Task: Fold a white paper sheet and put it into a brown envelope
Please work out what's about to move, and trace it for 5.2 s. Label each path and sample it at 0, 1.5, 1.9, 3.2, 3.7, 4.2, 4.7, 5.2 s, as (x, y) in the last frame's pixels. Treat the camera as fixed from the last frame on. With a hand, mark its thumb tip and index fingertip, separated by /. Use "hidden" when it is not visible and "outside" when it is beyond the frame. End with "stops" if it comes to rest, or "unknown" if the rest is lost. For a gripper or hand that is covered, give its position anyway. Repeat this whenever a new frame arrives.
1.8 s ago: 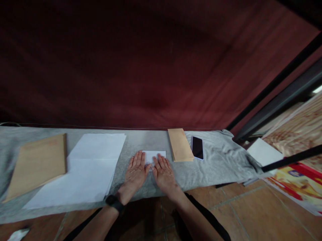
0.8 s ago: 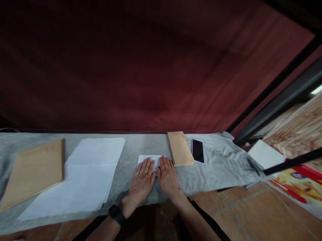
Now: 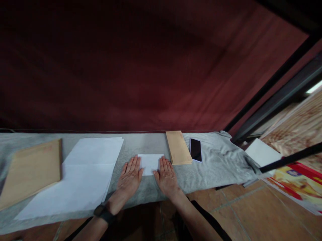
left hand: (141, 170)/(139, 159) (154, 173)/(153, 161) (144, 175)/(148, 167) (140, 164)/(141, 163) (138, 163)/(139, 162) (138, 163)/(138, 161) (137, 164)/(136, 161) (157, 175)/(154, 162)
right hand: (155, 172)/(160, 159) (159, 182)/(162, 168) (159, 179)/(162, 166) (165, 161)/(163, 160) (156, 169)/(155, 162) (154, 171)/(158, 160) (154, 172)/(159, 160) (158, 172)/(159, 161)

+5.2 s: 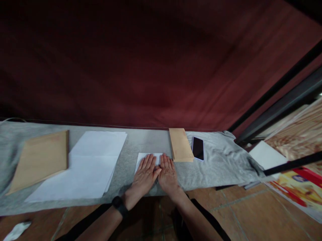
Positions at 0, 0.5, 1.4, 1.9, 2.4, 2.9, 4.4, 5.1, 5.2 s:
folded white paper sheet: (150, 163) (153, 164) (152, 163) (149, 164) (153, 165) (145, 156) (151, 165) stops
left hand: (158, 170)/(156, 158) (151, 168)/(145, 156) (145, 168)/(139, 156) (144, 167)/(141, 157) (142, 166)/(142, 153) (129, 154)/(133, 145) (145, 167)/(140, 156) stops
right hand: (159, 168)/(161, 157) (160, 168)/(164, 157) (159, 172)/(164, 160) (159, 161)/(157, 152) (162, 159)/(158, 157) (159, 164)/(156, 164) (157, 172)/(164, 159) (159, 176)/(167, 163) (159, 176)/(168, 163)

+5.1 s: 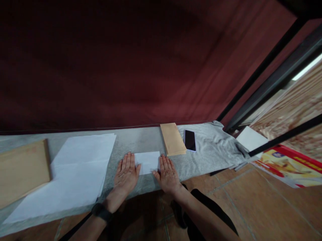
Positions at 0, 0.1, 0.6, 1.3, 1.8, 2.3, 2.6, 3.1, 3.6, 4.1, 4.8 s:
left hand: (138, 166)/(132, 156) (138, 166)/(132, 155) (141, 165)/(137, 155) (142, 159)/(140, 153) (148, 158)/(148, 151) (160, 163)/(162, 155) (157, 159)/(158, 151) (157, 178)/(158, 164) (153, 186)/(157, 173) (134, 178)/(145, 172) (144, 170)/(142, 158)
right hand: (153, 172)/(161, 158) (154, 172)/(161, 159) (151, 184)/(154, 166) (156, 174)/(154, 166) (151, 178)/(151, 166) (143, 190)/(148, 171) (147, 187)/(149, 172) (159, 175)/(155, 167) (154, 168)/(155, 158) (149, 166)/(152, 155) (150, 171)/(152, 158)

